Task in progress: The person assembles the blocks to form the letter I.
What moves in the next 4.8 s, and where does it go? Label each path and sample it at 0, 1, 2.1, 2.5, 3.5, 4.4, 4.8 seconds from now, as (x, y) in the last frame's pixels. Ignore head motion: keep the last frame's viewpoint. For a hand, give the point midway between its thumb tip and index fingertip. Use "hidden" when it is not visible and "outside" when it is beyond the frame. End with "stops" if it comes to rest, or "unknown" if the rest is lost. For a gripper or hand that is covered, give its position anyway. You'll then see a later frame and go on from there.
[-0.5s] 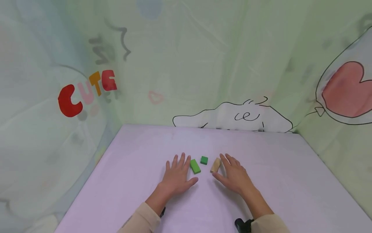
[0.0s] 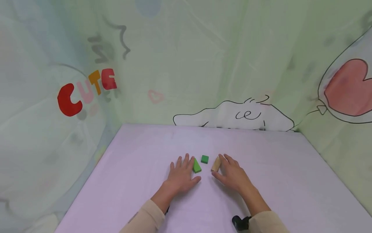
natural wooden rectangular block: (216, 164) (216, 165) (215, 166) (213, 169) (212, 182) (211, 195) (212, 196)
right hand: (225, 164) (224, 166) (223, 166) (222, 170) (220, 184) (219, 196) (219, 198)

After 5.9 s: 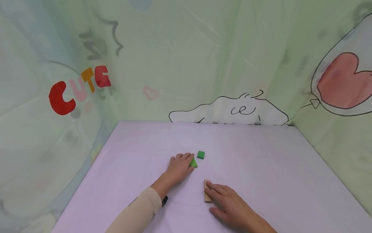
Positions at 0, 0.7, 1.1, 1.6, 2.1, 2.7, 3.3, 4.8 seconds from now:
light green rectangular block: (194, 162) (200, 166) (203, 168) (206, 170) (207, 171) (207, 173) stops
left hand: (202, 161) (210, 164) (213, 166) (216, 168) (217, 170) (217, 172) stops

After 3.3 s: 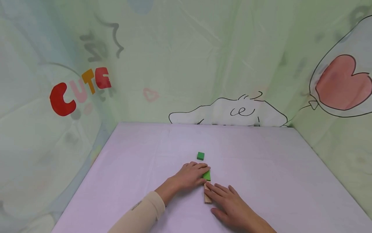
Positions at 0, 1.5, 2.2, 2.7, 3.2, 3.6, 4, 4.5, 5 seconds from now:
right hand: (215, 200) (215, 200) (216, 200) (216, 200) (223, 186) (224, 171) (223, 165) (222, 161) (219, 156)

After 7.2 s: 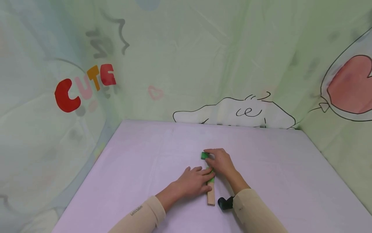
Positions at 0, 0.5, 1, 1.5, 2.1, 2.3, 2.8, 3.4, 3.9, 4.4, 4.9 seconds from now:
small dark green cube: (205, 155) (205, 155) (208, 156) (209, 158) (209, 160) stops
right hand: (214, 155) (215, 154) (218, 156) (219, 158) (220, 161) (220, 161) (220, 162) (221, 159) (222, 158) stops

